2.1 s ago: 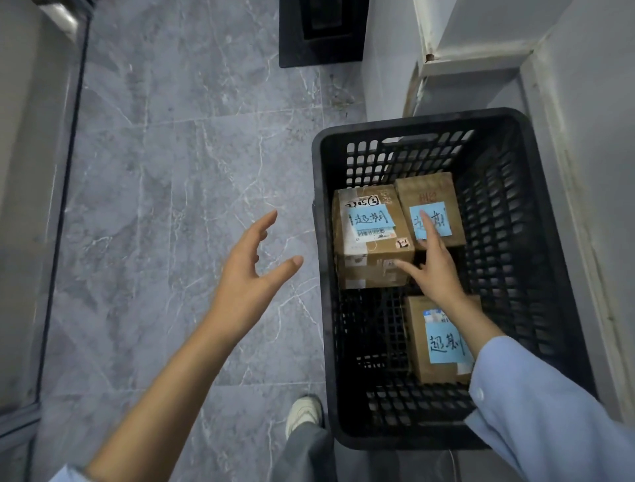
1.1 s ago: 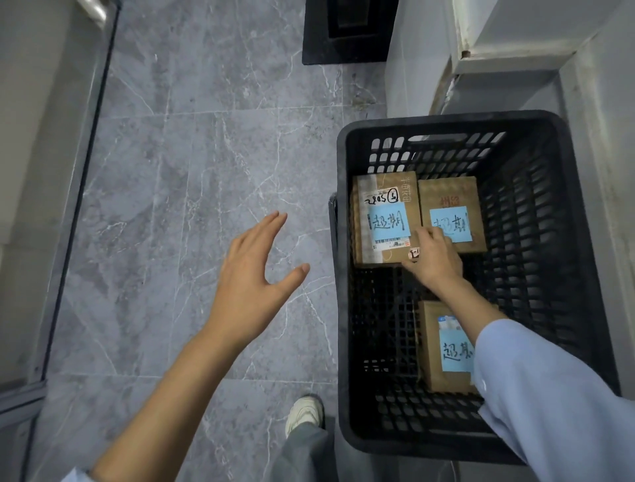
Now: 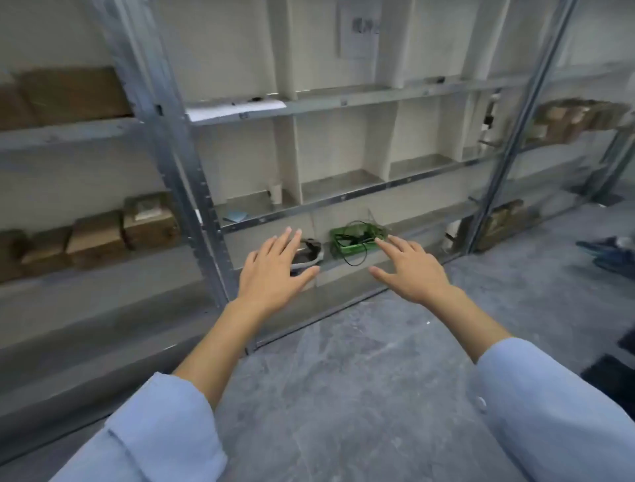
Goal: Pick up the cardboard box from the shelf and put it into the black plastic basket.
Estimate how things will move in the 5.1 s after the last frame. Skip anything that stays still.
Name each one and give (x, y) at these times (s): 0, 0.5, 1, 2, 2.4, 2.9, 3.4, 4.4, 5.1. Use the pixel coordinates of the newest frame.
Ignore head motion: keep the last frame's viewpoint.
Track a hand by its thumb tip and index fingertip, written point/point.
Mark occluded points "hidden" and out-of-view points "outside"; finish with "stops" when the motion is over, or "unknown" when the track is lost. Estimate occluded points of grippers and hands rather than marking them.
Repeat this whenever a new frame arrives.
left hand: (317, 262)/(299, 223) outside outside outside outside outside outside outside outside
right hand: (369, 264)/(377, 234) (20, 231)/(37, 194) outside outside outside outside outside outside outside

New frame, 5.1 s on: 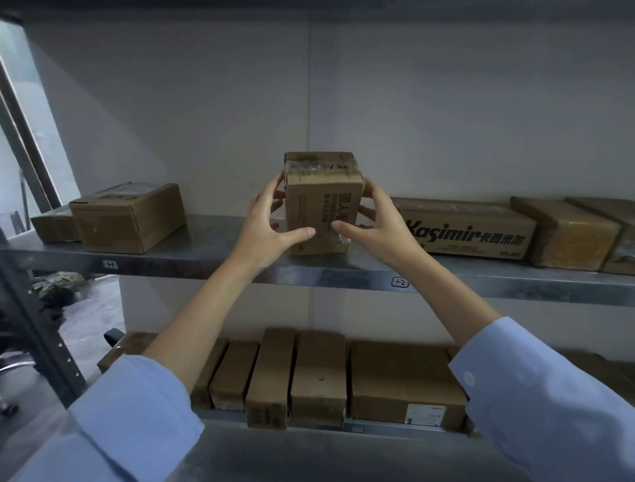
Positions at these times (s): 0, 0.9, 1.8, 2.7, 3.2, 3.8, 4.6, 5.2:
small cardboard box with white labels: (322, 202) (325, 211) (331, 218) (304, 237) (295, 233) (307, 232) (308, 235) (307, 221)
left hand: (312, 225)/(281, 170) (316, 244)/(287, 194) (309, 240)/(296, 204) (282, 241)/(261, 205) (277, 235)/(251, 209) (262, 235)/(262, 209) (286, 246)/(267, 207) (295, 247)/(274, 206)
right hand: (332, 222)/(354, 177) (330, 240)/(352, 190) (343, 231)/(349, 202) (347, 236)/(362, 208) (328, 235)/(342, 212) (345, 228)/(356, 213) (332, 238)/(348, 211) (322, 253)/(340, 195)

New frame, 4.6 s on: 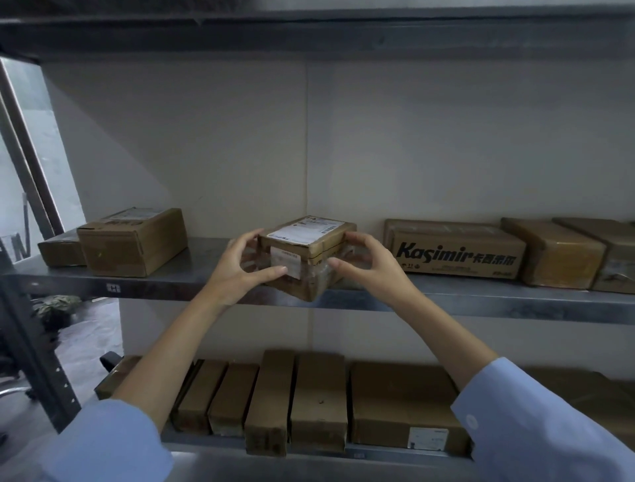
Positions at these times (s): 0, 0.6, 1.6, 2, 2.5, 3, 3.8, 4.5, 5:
small cardboard box with white labels: (307, 256) (306, 243) (303, 246) (303, 246) (287, 244) stops
long Kasimir cardboard box: (454, 249) (454, 249) (454, 249) (454, 249) (454, 249) (450, 249) (423, 248) (437, 223) (449, 217)
left hand: (285, 269)/(267, 231) (294, 269)/(274, 230) (292, 252)/(275, 225) (285, 242)/(269, 215) (354, 227)/(339, 191) (425, 254)/(416, 226) (385, 257)/(368, 225) (392, 245)/(365, 209) (400, 245)/(377, 211)
right hand: (330, 261)/(345, 234) (320, 274)/(337, 219) (315, 246)/(323, 222) (319, 241)/(347, 208) (400, 231)/(413, 201) (491, 260)/(500, 224) (471, 246)/(476, 226) (487, 250)/(512, 206) (497, 254)/(522, 213)

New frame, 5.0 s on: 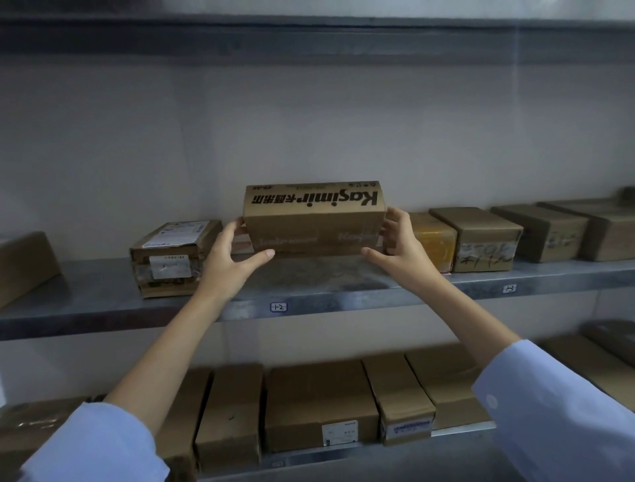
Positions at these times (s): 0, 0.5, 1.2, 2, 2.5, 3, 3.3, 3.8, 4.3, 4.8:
long Kasimir cardboard box: (315, 218) (313, 228) (310, 220) (308, 247) (300, 255) stops
left hand: (272, 250)/(250, 217) (273, 257)/(245, 220) (272, 265)/(242, 227) (269, 261)/(244, 237) (263, 269)/(243, 248) (263, 248)/(245, 218) (286, 251)/(272, 222) (369, 250)/(349, 220) (420, 247)/(392, 219) (428, 245)/(403, 214)
right hand: (360, 249)/(382, 208) (353, 255)/(383, 206) (353, 256)/(374, 210) (351, 254)/(368, 220) (342, 257)/(356, 228) (338, 238)/(351, 208) (346, 241)/(359, 208) (428, 241)/(437, 210) (456, 249)/(457, 217) (443, 247)/(445, 212)

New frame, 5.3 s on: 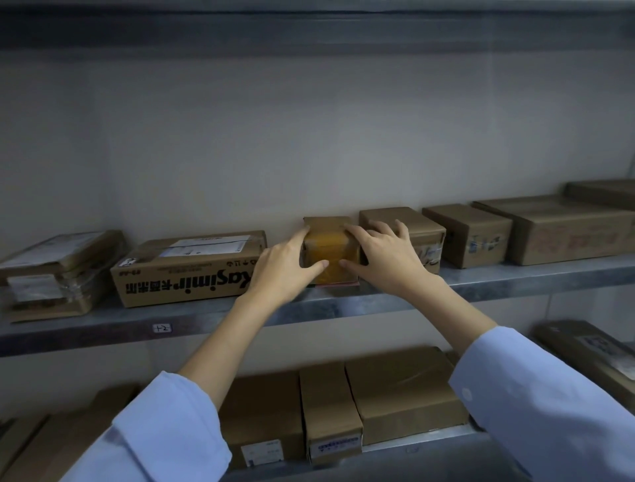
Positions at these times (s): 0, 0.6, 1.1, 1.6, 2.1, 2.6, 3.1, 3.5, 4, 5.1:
yellow taped box with pink note: (330, 250) (321, 229) (321, 216) (321, 219) (318, 215) (317, 215) (326, 215) (318, 229) (297, 231) (307, 235)
left hand: (327, 258)/(307, 223) (316, 251)/(296, 220) (314, 246)/(285, 198) (318, 251)/(286, 203) (318, 255)/(279, 198) (314, 252)/(282, 210) (314, 255)/(291, 212) (287, 241)/(270, 200) (275, 236)/(253, 202) (261, 260)/(250, 218)
right hand: (338, 257)/(347, 222) (334, 251)/(340, 211) (332, 250)/(353, 202) (326, 257)/(351, 198) (320, 255)/(347, 196) (322, 248)/(348, 207) (324, 253)/(348, 203) (334, 259)/(343, 213) (337, 249)/(349, 216) (336, 250)/(348, 205)

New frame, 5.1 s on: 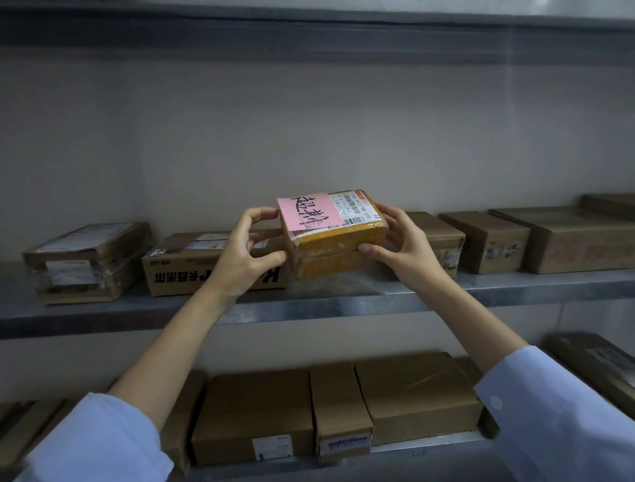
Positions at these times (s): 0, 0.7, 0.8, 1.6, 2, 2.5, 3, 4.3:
yellow taped box with pink note: (331, 234) (328, 233) (327, 230) (334, 212) (444, 225) outside hidden hidden
left hand: (287, 255)/(278, 215) (302, 269)/(293, 221) (306, 269)/(297, 215) (325, 253)/(301, 207) (426, 267)/(403, 216) outside unknown
right hand: (361, 249)/(372, 207) (360, 240)/(373, 202) (360, 233)/(377, 197) (371, 223)/(365, 202) (440, 268)/(478, 213) outside unknown

